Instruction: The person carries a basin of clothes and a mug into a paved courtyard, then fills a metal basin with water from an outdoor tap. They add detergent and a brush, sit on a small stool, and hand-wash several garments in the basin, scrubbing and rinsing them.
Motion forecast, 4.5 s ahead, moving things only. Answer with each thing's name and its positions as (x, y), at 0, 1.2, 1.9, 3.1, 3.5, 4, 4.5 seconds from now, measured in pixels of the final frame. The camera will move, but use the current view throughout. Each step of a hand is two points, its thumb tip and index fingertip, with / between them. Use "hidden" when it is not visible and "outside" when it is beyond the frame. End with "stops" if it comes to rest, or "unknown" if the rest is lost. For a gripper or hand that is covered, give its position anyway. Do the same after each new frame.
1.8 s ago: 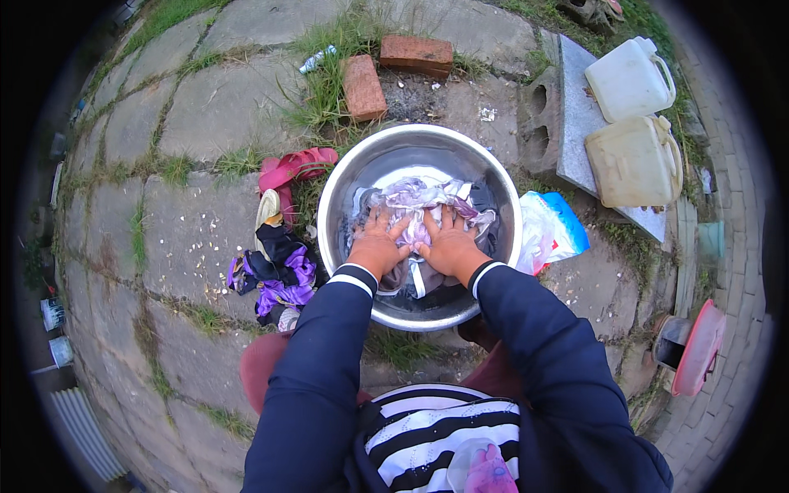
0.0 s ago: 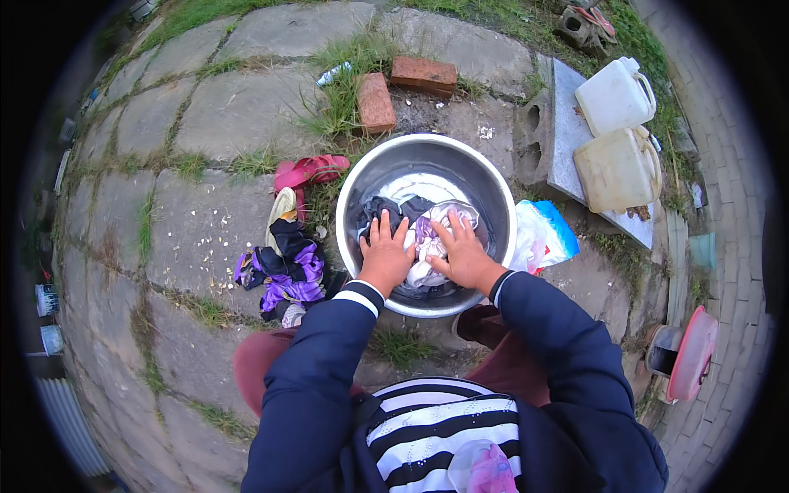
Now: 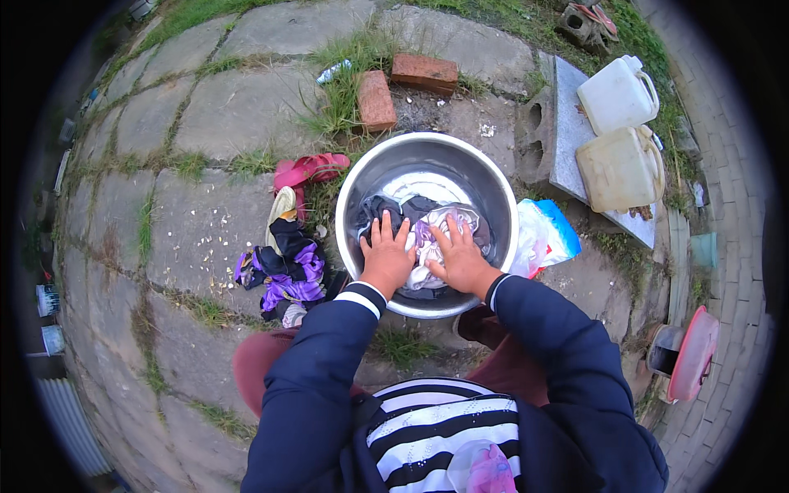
purple floral cloth with dark backing: (432, 240) (418, 220) (426, 227) (416, 231) (417, 217) (430, 246) (431, 240)
light blue and white garment: (376, 212) (387, 183) hidden (392, 188) (391, 196) (389, 207) (389, 209)
left hand: (414, 251)/(406, 221) (373, 191)/(372, 197) (408, 231)/(401, 198) (373, 193)/(376, 185) (395, 185)/(393, 168) (413, 242)/(410, 211) (408, 250)/(416, 222)
right hand: (430, 263)/(436, 225) (455, 218)/(453, 198) (446, 234)/(452, 194) (429, 199)/(428, 185) (438, 216)/(430, 205) (433, 253)/(439, 210) (417, 259)/(425, 224)

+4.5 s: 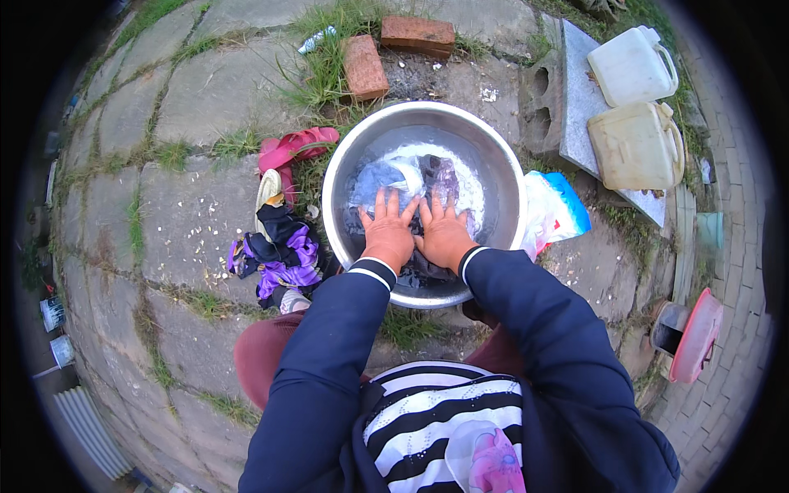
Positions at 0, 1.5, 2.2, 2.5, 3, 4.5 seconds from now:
light blue and white garment: (385, 182) (395, 230) (487, 320) stops
pale green slipper: (360, 290) (360, 290) (360, 290) (360, 290) (349, 273) (271, 280)
left hand: (406, 228)/(415, 197) (380, 197)/(385, 183) (332, 214)/(332, 200) (351, 256)/(337, 255) (342, 287)/(334, 277) (397, 159)/(437, 170)
right hand: (417, 238)/(424, 199) (443, 190)/(453, 190) (443, 204)/(452, 187) (443, 218)/(452, 192) (447, 220)/(455, 199) (481, 202)/(467, 196)

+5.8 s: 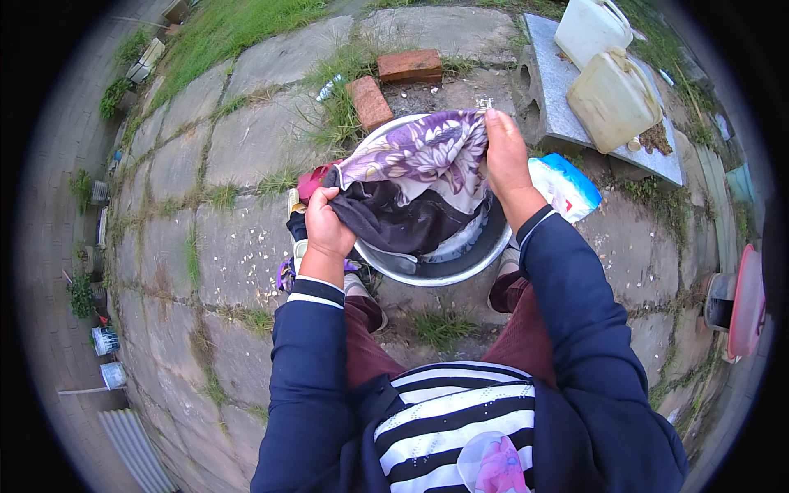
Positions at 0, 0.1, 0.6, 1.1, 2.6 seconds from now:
purple floral cloth with dark backing: (413, 179) (414, 178) (398, 195) (429, 185) (384, 222)
left hand: (331, 184)/(352, 169) (328, 190)/(353, 173) (336, 192)/(366, 168) (351, 183)/(361, 184) (354, 223)/(354, 200)
right hand: (491, 111)/(476, 121) (500, 101)/(486, 111) (432, 183)/(435, 167) (482, 117)/(479, 119) (422, 250)/(416, 223)

